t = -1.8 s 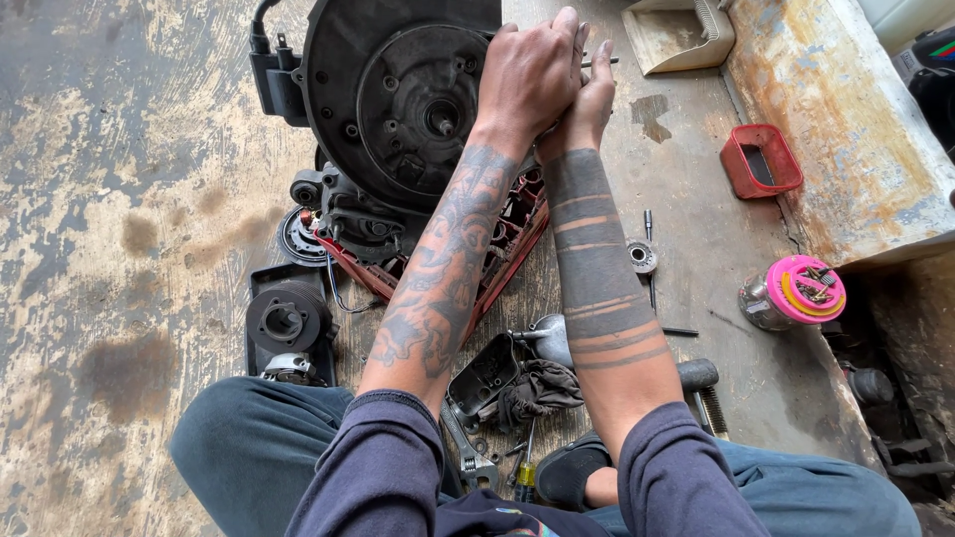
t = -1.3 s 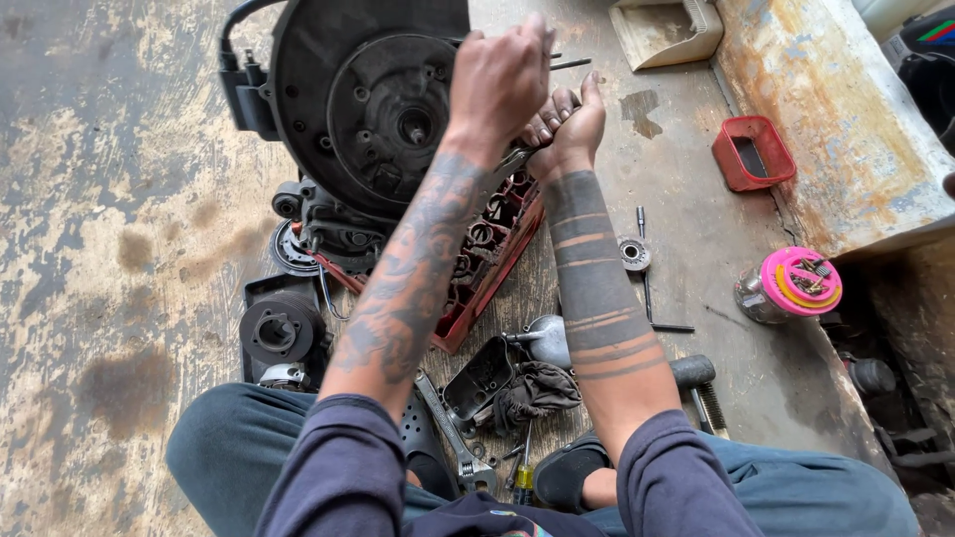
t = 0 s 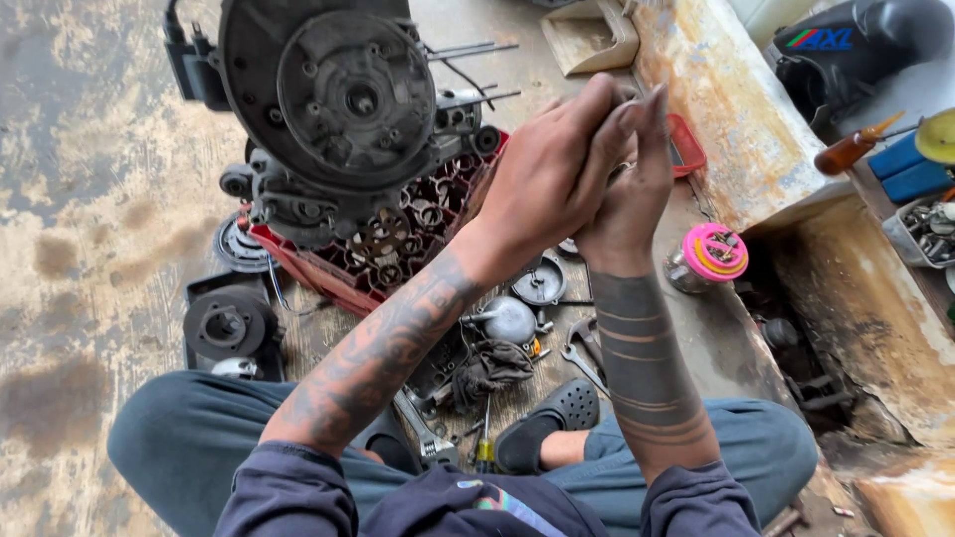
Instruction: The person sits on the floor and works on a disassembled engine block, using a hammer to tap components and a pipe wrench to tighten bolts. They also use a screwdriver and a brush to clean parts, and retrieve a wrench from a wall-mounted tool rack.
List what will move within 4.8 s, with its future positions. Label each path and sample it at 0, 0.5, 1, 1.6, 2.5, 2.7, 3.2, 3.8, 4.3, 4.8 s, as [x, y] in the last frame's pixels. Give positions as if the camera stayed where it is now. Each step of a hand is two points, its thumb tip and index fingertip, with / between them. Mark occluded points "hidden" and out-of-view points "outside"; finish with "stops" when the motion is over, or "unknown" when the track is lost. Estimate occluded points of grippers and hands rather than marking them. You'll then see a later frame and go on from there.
silver locking pliers: hidden [514, 307] [494, 357] [472, 394] [455, 396] [454, 397] [428, 381] stops
left hand: [632, 120]/[621, 126] [565, 172]/[553, 179] [510, 404]/[496, 394] [470, 436]/[473, 400] [455, 431]/[459, 394] [453, 431]/[460, 394] [434, 402]/[450, 371] [431, 398]/[454, 375] [427, 396]/[452, 377] [425, 390]/[450, 374]
right hand: [662, 106]/[609, 104] [565, 224]/[529, 224] [519, 325]/[507, 316] [532, 361]/[526, 348] [536, 362]/[527, 370] [534, 354]/[543, 387] [509, 374]/[529, 403] [508, 393]/[514, 396] [498, 392]/[512, 385] [513, 365]/[529, 406]

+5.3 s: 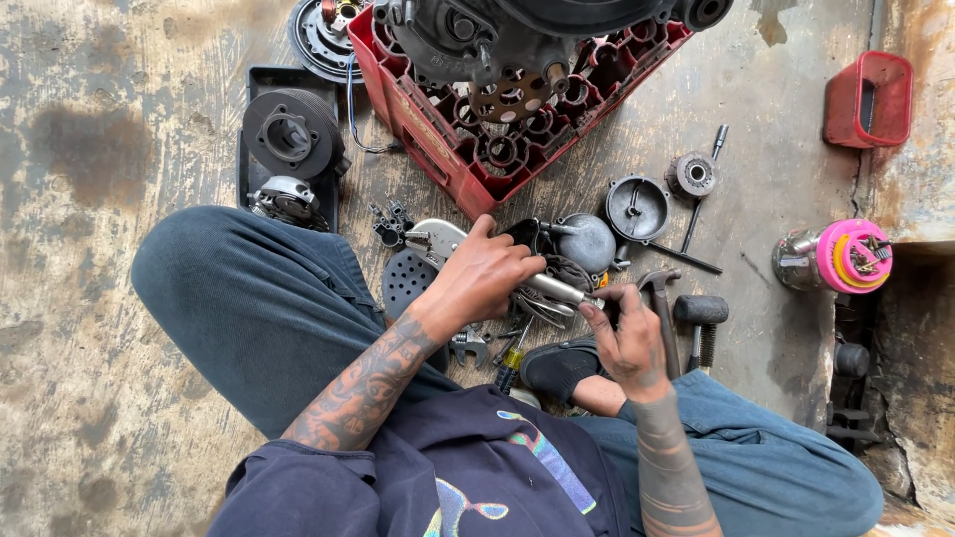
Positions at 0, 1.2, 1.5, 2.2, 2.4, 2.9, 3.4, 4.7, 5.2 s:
silver locking pliers: [498, 270] [497, 270] [496, 265] [487, 264] [485, 263] [478, 269] [487, 293] hidden hidden
left hand: [495, 277]/[526, 271] [494, 282]/[527, 273] [492, 277]/[522, 271] [483, 275]/[514, 261] [481, 274]/[511, 265] [477, 283]/[509, 272] [498, 316]/[524, 309] unknown
right hand: [584, 306]/[595, 297] [570, 320]/[584, 312] [586, 284]/[587, 333] [586, 284]/[577, 291] [585, 272]/[568, 311] [565, 287]/[561, 315] [511, 348]/[538, 322] [696, 477]/[705, 487] outside

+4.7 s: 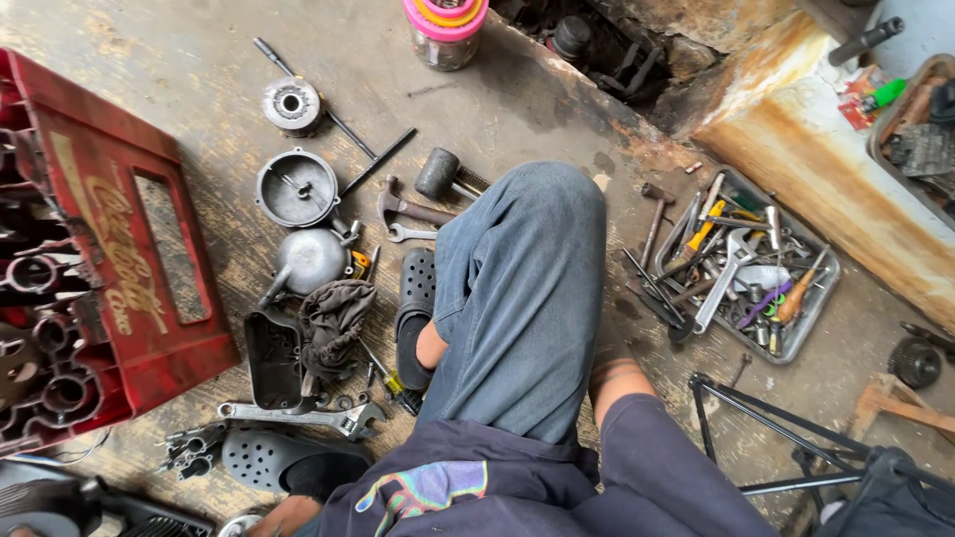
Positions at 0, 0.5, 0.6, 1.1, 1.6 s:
right hand: [592, 258]/[604, 251] [667, 188]/[659, 191] [682, 121]/[664, 127] outside outside

